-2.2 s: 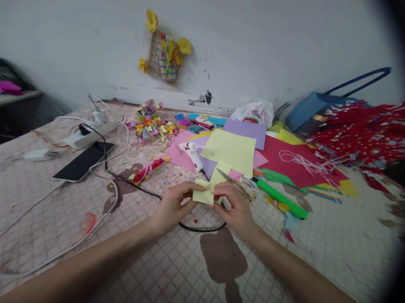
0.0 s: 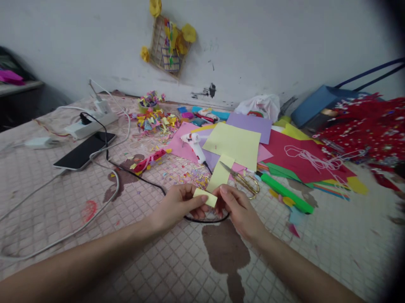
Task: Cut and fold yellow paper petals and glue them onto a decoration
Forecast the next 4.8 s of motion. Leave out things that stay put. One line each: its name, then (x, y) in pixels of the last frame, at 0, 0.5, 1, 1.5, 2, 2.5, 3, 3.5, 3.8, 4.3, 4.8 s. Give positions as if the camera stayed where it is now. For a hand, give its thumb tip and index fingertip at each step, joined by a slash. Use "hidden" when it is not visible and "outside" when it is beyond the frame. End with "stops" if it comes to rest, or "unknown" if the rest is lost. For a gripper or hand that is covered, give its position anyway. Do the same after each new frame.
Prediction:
small pale yellow paper square: (206, 198) (206, 198) (206, 199) (207, 210) (210, 221) (211, 211) (212, 209) (212, 207) (212, 204) (217, 199) (212, 195)
left hand: (210, 198)/(205, 202) (211, 198)/(203, 201) (210, 200)/(204, 204) (213, 211)/(206, 216) (216, 223)/(207, 227) (212, 210)/(205, 216) (213, 203)/(207, 214) (216, 211)/(207, 218) (218, 216)/(209, 222) (216, 208)/(211, 208) (208, 192)/(207, 200)
right hand: (221, 189)/(213, 200) (212, 197)/(213, 204) (215, 192)/(215, 206) (211, 211)/(217, 217) (210, 215)/(217, 221) (212, 203)/(217, 211) (212, 200)/(219, 209) (213, 198)/(219, 209) (214, 197)/(221, 207) (220, 193)/(225, 203) (217, 200)/(217, 204)

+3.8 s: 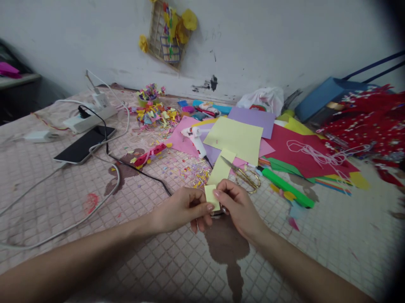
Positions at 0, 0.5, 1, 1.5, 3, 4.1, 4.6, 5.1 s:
small pale yellow paper square: (212, 198) (217, 192) (213, 189) (208, 194) (208, 193) (210, 185) (209, 190) (207, 191)
left hand: (218, 209)/(209, 215) (216, 201)/(211, 202) (209, 186)/(208, 193) (205, 188)/(203, 181) (204, 189)/(199, 186) (208, 193)/(202, 194) (208, 193)/(200, 188) (210, 195)/(203, 183)
right hand: (214, 191)/(222, 201) (221, 187)/(225, 197) (217, 193)/(217, 198) (218, 189)/(212, 195) (217, 193)/(214, 185) (216, 192)/(218, 195) (214, 191)/(219, 188) (211, 194)/(215, 188)

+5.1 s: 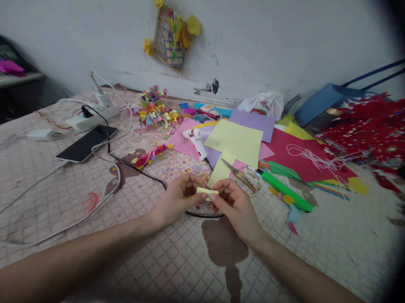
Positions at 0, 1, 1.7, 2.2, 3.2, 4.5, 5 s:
small pale yellow paper square: (208, 193) (205, 197) (208, 196) (211, 204) (207, 195) stops
left hand: (211, 196)/(204, 185) (210, 199)/(205, 186) (212, 194)/(205, 202) (213, 195)/(204, 206) (218, 210)/(209, 220) (210, 190)/(208, 197) (209, 192)/(208, 196)
right hand: (211, 196)/(216, 190) (210, 196)/(214, 203) (213, 195)/(218, 206) (212, 197)/(217, 207) (212, 193)/(216, 202) (217, 189)/(219, 192) (216, 192)/(217, 191)

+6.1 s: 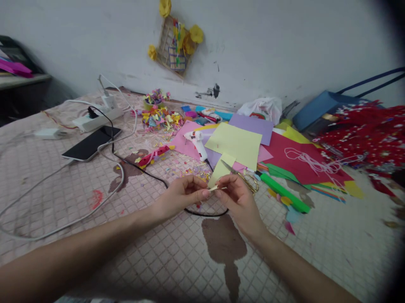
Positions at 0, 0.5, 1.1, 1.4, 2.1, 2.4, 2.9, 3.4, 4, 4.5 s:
small pale yellow paper square: (214, 189) (214, 189) (207, 191) (207, 193) (205, 196) (204, 196) (202, 198) (202, 201) (202, 201) (205, 199)
left hand: (212, 194)/(208, 190) (212, 194)/(207, 189) (206, 189)/(206, 184) (204, 187)/(204, 182) (206, 187)/(204, 185) (204, 187)/(203, 183) (206, 190)/(205, 185) (210, 195)/(206, 184) (209, 196)/(209, 186) (208, 189)/(210, 186)
right hand: (218, 191)/(222, 185) (217, 192)/(221, 193) (217, 193)/(218, 183) (214, 197)/(213, 190) (212, 199)/(210, 193) (213, 199)/(210, 195) (214, 201)/(209, 201) (211, 202)/(207, 194) (212, 202)/(205, 197) (216, 197)/(211, 198)

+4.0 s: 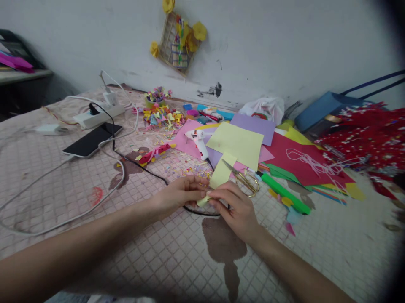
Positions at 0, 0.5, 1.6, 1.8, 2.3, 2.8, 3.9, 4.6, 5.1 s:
left hand: (210, 195)/(210, 185) (209, 188)/(211, 185) (211, 196)/(209, 187) (211, 197)/(211, 193) (207, 194)/(209, 194) (205, 196)/(211, 195) (211, 201)/(208, 203) (211, 198)/(206, 201) (210, 192)/(204, 201)
right hand: (213, 201)/(206, 196) (217, 196)/(212, 198) (217, 194)/(214, 194) (217, 194)/(214, 194) (213, 195)/(212, 198) (213, 197)/(213, 200) (212, 197)/(214, 203) stops

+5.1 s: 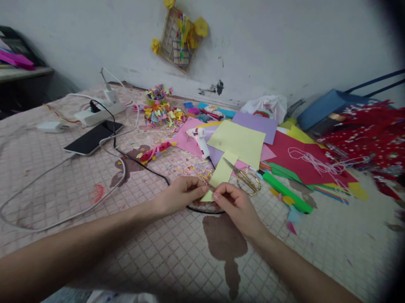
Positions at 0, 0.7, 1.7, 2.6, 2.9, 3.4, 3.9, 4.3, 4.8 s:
left hand: (212, 190)/(205, 200) (212, 196)/(207, 199) (212, 193)/(205, 196) (214, 195)/(209, 199) (214, 192)/(209, 198) (212, 192)/(209, 199) (211, 191)/(209, 198) (210, 190)/(210, 195) (207, 186)/(211, 190)
right hand: (214, 195)/(216, 201) (213, 195)/(216, 201) (214, 193)/(215, 198) (213, 193)/(213, 194) (216, 193)/(213, 192) (218, 199)/(207, 195) (217, 202)/(205, 196) (218, 200)/(205, 195) (220, 197)/(207, 191)

